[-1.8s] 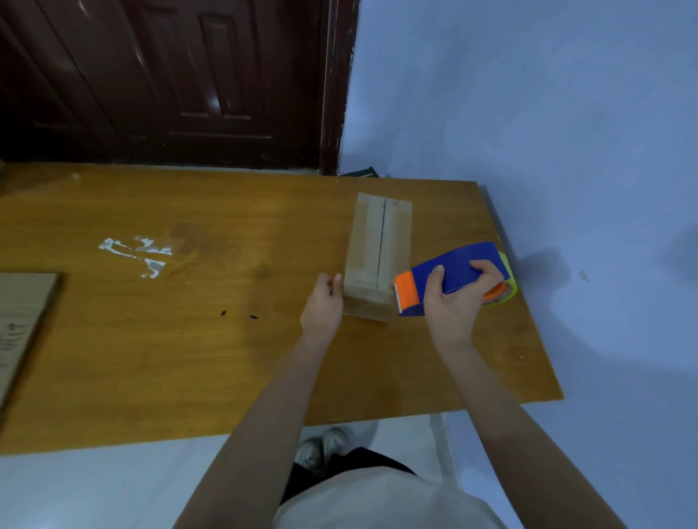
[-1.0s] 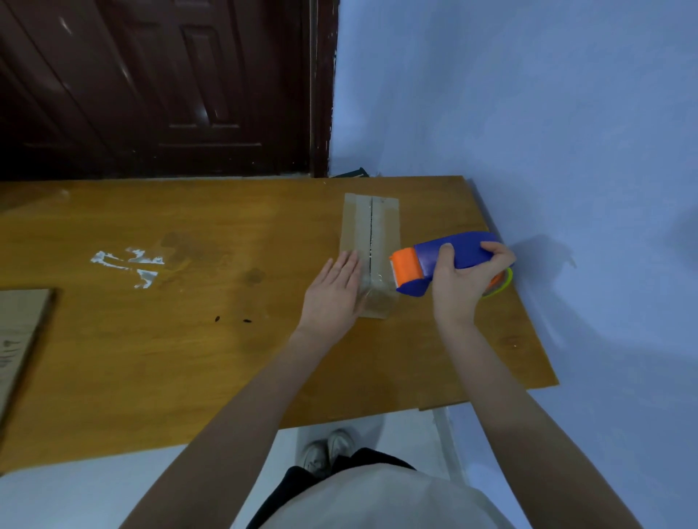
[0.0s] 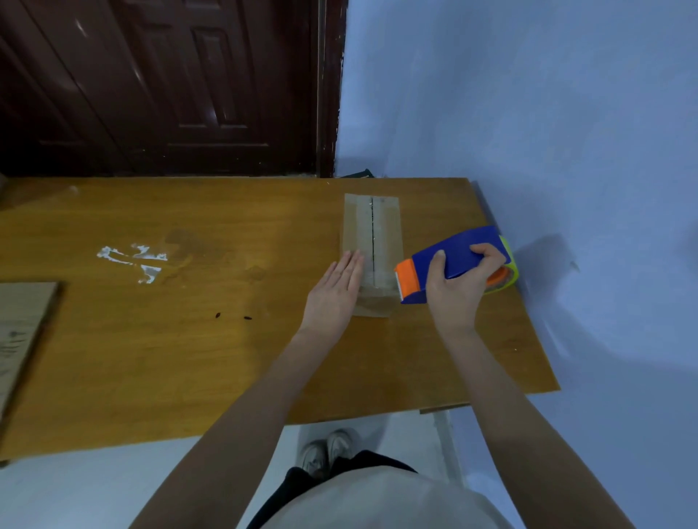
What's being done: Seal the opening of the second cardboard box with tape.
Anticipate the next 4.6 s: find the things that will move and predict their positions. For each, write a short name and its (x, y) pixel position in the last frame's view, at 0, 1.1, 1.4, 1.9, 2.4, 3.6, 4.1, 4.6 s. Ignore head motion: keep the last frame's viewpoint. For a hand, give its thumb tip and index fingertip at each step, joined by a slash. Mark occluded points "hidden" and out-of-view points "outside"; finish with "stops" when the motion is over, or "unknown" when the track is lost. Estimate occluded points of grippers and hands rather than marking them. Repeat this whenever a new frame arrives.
small brown cardboard box: (372, 254) (352, 253) stops
blue and orange tape dispenser with yellow roll: (458, 265) (432, 269) (433, 270) (436, 274) (442, 278) (443, 272) (429, 289) (433, 307)
left hand: (340, 289)/(361, 246) (357, 313)/(366, 263) (346, 323)/(357, 284) (346, 306)/(377, 269) (372, 302)/(380, 279) (361, 310)/(375, 275) (364, 299)/(375, 275) (369, 303)/(378, 270)
right hand: (439, 251)/(470, 244) (414, 254)/(440, 245) (423, 254)/(451, 250) (461, 259)/(480, 275) (450, 261)/(474, 270) (435, 253)/(459, 248) (408, 274)/(425, 263) (421, 277)/(456, 272)

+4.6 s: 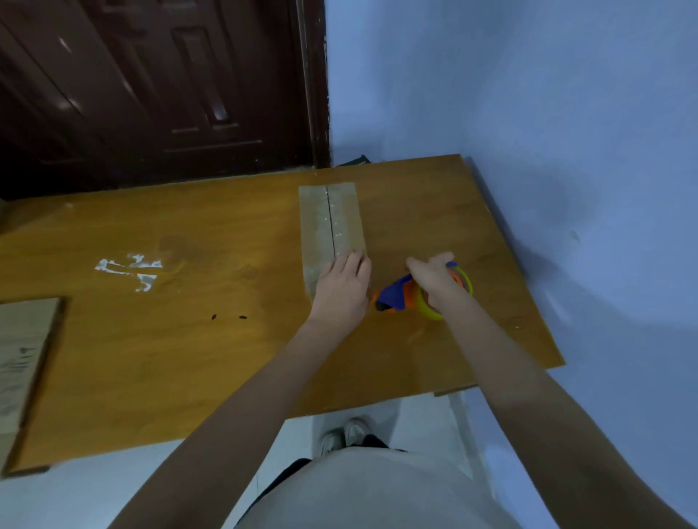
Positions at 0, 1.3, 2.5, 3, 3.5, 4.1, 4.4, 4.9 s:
small brown cardboard box: (333, 244) (335, 244) (339, 245) (335, 247) (343, 245) (336, 246) (332, 250) (335, 273)
blue and orange tape dispenser with yellow roll: (425, 291) (433, 292) hidden (468, 309) stops
left hand: (357, 293)/(363, 259) (387, 298)/(390, 259) (368, 314)/(370, 284) (363, 316)/(368, 284) (348, 298)/(376, 258) (332, 297)/(348, 266) (323, 292)/(313, 256) (309, 321)/(300, 293)
right hand: (411, 262)/(447, 254) (430, 261)/(432, 267) unknown

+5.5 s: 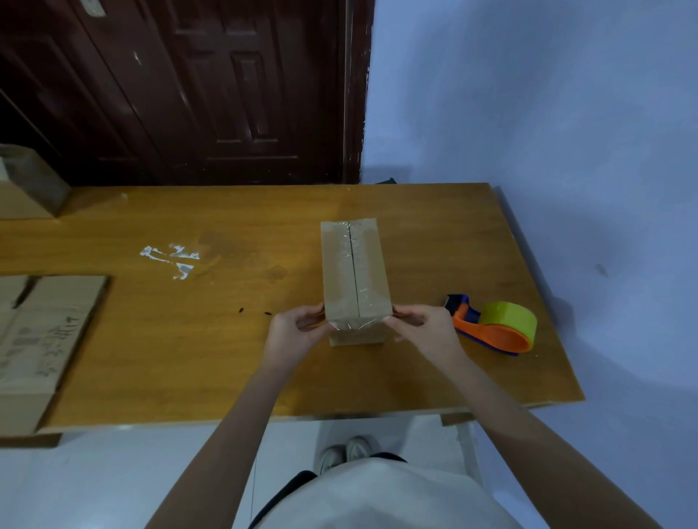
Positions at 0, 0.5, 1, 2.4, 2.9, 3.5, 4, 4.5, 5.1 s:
small brown cardboard box: (356, 280) (359, 279) (359, 279) (369, 278) (359, 272) (358, 267) (349, 267) (359, 280) (389, 277)
left hand: (336, 325)/(322, 303) (349, 323)/(340, 291) (350, 328)/(341, 302) (352, 312)/(346, 303) (330, 295)/(330, 272) (333, 294)/(305, 290) (322, 262)/(309, 264) (368, 239)/(353, 218) (389, 285)/(388, 268)
right hand: (387, 321)/(388, 305) (383, 316)/(387, 293) (379, 322)/(387, 302) (378, 315)/(399, 311) (386, 307)/(385, 288) (347, 229)/(355, 205) (370, 248)/(403, 227) (379, 301)/(382, 315) (427, 289)/(439, 295)

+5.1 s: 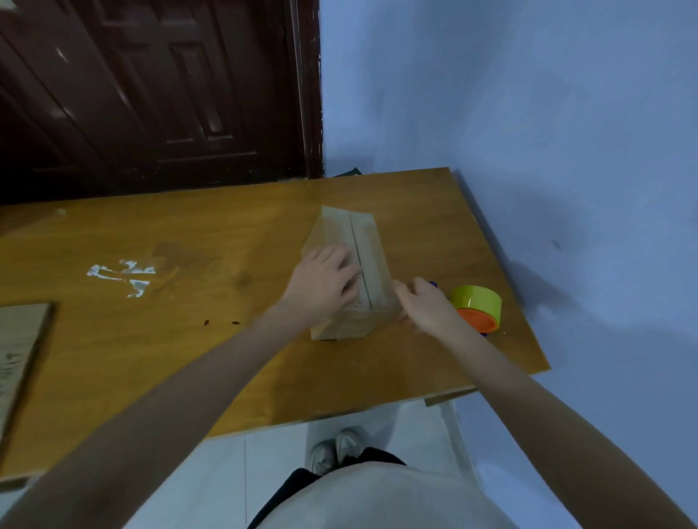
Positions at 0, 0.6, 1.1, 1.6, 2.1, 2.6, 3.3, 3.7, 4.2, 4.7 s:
small brown cardboard box: (353, 274) (325, 277) (327, 274) (320, 275) (319, 283) stops
blue and orange tape dispenser with yellow roll: (467, 309) (464, 306) (456, 308) (377, 257) (330, 268) (338, 272) (347, 269) (348, 266) (348, 269) (350, 274)
left hand: (355, 282)/(353, 264) (352, 297)/(335, 289) (352, 306)/(355, 298) (342, 308)/(311, 293) (319, 284)/(277, 232) (381, 257)/(369, 224) (370, 264)/(367, 250) (358, 261)/(347, 252) (344, 248)/(333, 259) (309, 257)/(304, 268)
right hand: (393, 281)/(406, 286) (462, 322)/(501, 299) (479, 317)/(484, 302) (404, 260)/(412, 243) (359, 270)/(375, 250) (345, 280)/(362, 254) (355, 274)/(369, 255) (360, 276)/(374, 257) (359, 275)/(374, 259) (375, 277)/(381, 251)

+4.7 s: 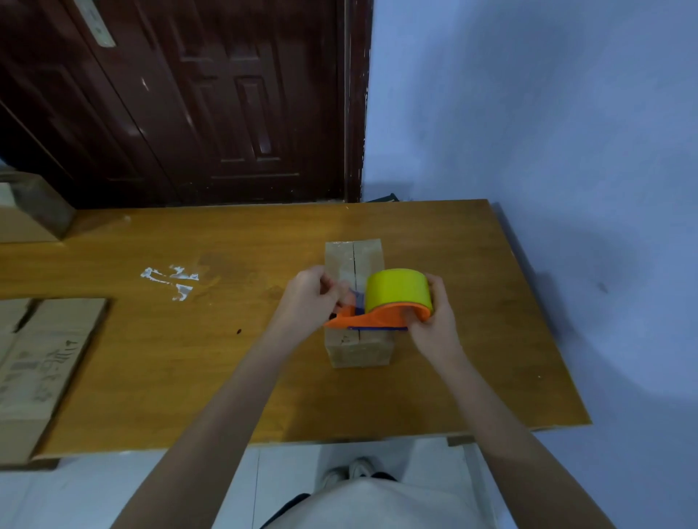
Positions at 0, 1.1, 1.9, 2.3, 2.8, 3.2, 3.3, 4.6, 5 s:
blue and orange tape dispenser with yellow roll: (384, 301) (387, 306) (382, 306) (384, 306) (384, 304) (382, 304) (381, 305) (380, 299) (375, 282)
left hand: (343, 279)/(337, 289) (282, 309)/(264, 307) (279, 332)/(280, 322) (276, 319)/(294, 315) (319, 328)/(325, 309) (325, 326)/(324, 319) (323, 319)/(322, 320) (332, 344)/(323, 304) (330, 311)/(322, 288)
right hand: (405, 304)/(413, 279) (402, 306)/(413, 282) (402, 308)/(412, 273) (404, 308)/(414, 275) (403, 305)/(413, 276) (403, 307)/(412, 279) (403, 307)/(411, 278) (403, 302)/(413, 279) (392, 291)/(401, 275)

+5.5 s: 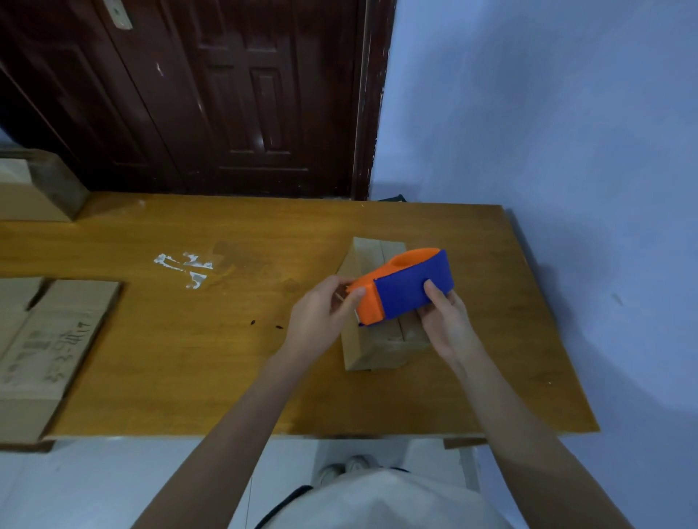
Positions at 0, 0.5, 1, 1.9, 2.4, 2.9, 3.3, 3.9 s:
blue and orange tape dispenser with yellow roll: (402, 285) (386, 291) (386, 288) (408, 288) (424, 317) (417, 319) (423, 316) (434, 315)
left hand: (361, 287)/(352, 280) (344, 300)/(336, 303) (318, 330)/(310, 335) (332, 328)/(338, 336) (332, 324)/(343, 343) (332, 330)/(345, 352) (343, 342)/(352, 356) (346, 344)/(350, 356)
right hand: (424, 278)/(412, 269) (393, 285)/(391, 273) (399, 279)/(395, 269) (410, 275)/(420, 269) (423, 304)/(453, 295) (405, 307)/(441, 295) (408, 309)/(445, 293) (421, 306)/(458, 292)

